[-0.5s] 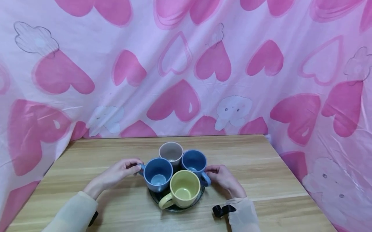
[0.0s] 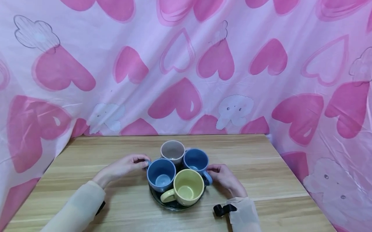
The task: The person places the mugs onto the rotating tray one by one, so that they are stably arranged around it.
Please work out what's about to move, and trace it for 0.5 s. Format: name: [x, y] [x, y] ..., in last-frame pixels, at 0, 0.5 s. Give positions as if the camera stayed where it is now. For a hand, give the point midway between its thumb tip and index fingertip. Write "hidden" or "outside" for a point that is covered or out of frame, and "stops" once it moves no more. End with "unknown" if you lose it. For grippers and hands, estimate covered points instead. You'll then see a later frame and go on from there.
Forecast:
left hand: [149, 165] [155, 159]

